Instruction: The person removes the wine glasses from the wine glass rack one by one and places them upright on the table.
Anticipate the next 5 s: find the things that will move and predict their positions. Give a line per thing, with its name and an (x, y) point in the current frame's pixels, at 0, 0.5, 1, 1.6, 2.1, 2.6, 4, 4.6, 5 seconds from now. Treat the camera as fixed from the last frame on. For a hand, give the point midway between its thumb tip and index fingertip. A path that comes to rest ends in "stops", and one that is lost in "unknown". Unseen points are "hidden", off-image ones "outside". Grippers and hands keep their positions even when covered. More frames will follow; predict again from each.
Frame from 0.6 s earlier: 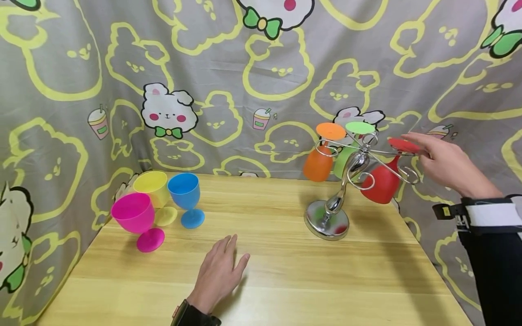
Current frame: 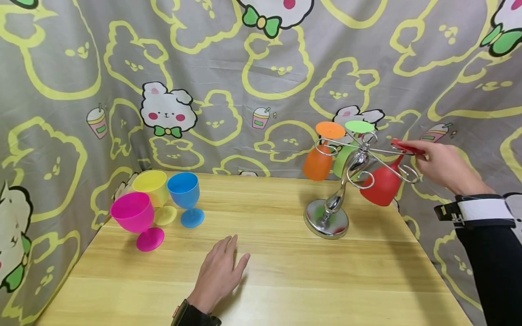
red plastic wine glass: (387, 179) (386, 183) (375, 168) (398, 176) (401, 219) (348, 246) (267, 227) (264, 230) (253, 226)
left hand: (246, 246) (247, 248) (246, 248) (248, 250) (249, 249) (249, 247) (269, 238) (265, 241) (259, 239)
right hand: (419, 151) (410, 146) (404, 137) (439, 148) (439, 186) (375, 218) (276, 239) (271, 245) (277, 240)

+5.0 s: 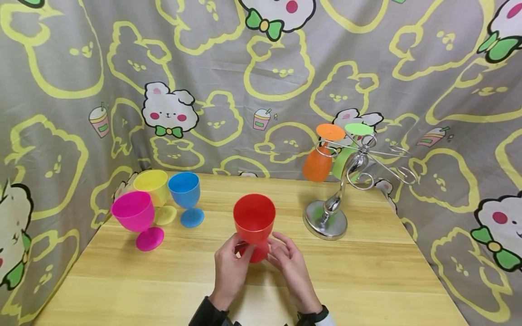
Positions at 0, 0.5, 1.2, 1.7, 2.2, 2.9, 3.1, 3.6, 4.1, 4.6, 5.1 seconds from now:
red plastic wine glass: (254, 226) (220, 220) (185, 226) (172, 221) stops
left hand: (259, 239) (227, 238) (192, 241) (182, 237) (179, 235) (207, 248) (229, 250) (245, 249) stops
right hand: (278, 240) (289, 245) (305, 256) (304, 257) (304, 258) (297, 251) (290, 250) (285, 249) (294, 238) (330, 161) (341, 132)

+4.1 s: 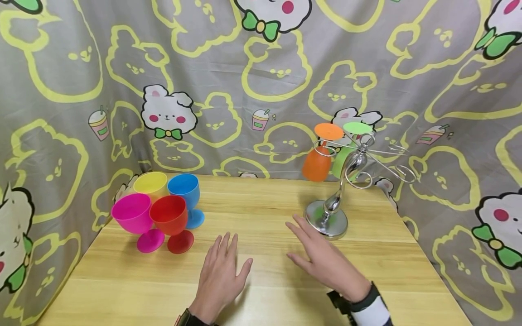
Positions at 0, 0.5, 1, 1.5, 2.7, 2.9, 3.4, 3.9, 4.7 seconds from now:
orange plastic wine glass: (319, 158) (319, 158) (318, 159) (317, 159) (304, 156) (286, 151) (247, 193) (251, 216) (252, 226)
right hand: (293, 238) (327, 161) (338, 131) (327, 131) (332, 128) (320, 121) (293, 160) (288, 214) (262, 246)

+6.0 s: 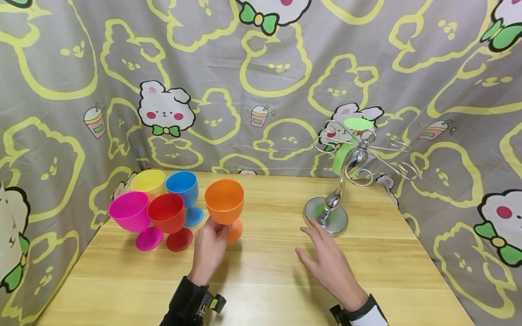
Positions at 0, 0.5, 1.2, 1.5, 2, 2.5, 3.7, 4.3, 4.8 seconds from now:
orange plastic wine glass: (225, 207) (226, 212) (215, 199) stops
left hand: (233, 224) (233, 226) (223, 213) (222, 210) (221, 209) (218, 209) (256, 249) (255, 247) (260, 253)
right hand: (304, 240) (318, 250) (319, 252) (319, 253) (319, 255) (320, 257) (282, 254) (286, 254) (341, 203)

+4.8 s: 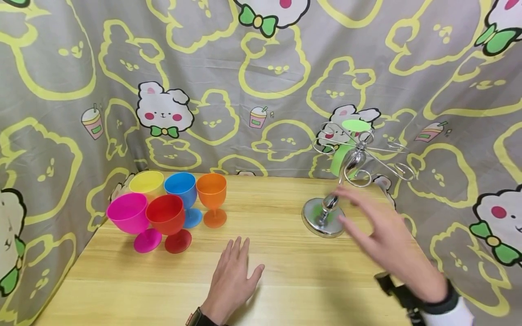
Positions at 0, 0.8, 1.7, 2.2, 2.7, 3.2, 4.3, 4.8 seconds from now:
green plastic wine glass: (342, 155) (342, 155) (343, 158) (352, 161) (366, 164) (339, 149) (320, 101) (293, 168)
right hand: (341, 204) (376, 113) (366, 126) (376, 127) (365, 124) (355, 114) (376, 78) (354, 129)

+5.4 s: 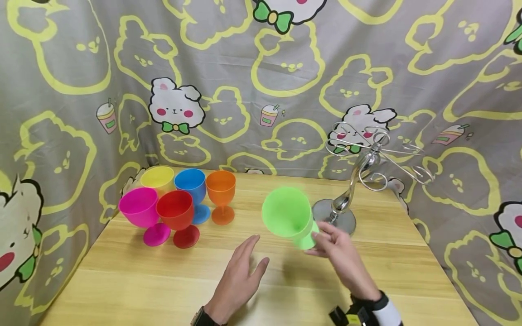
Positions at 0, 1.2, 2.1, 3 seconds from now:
green plastic wine glass: (291, 219) (261, 234) (221, 227) (212, 217)
left hand: (269, 247) (267, 247) (228, 242) (219, 233)
right hand: (316, 229) (270, 254) (308, 254) (312, 261)

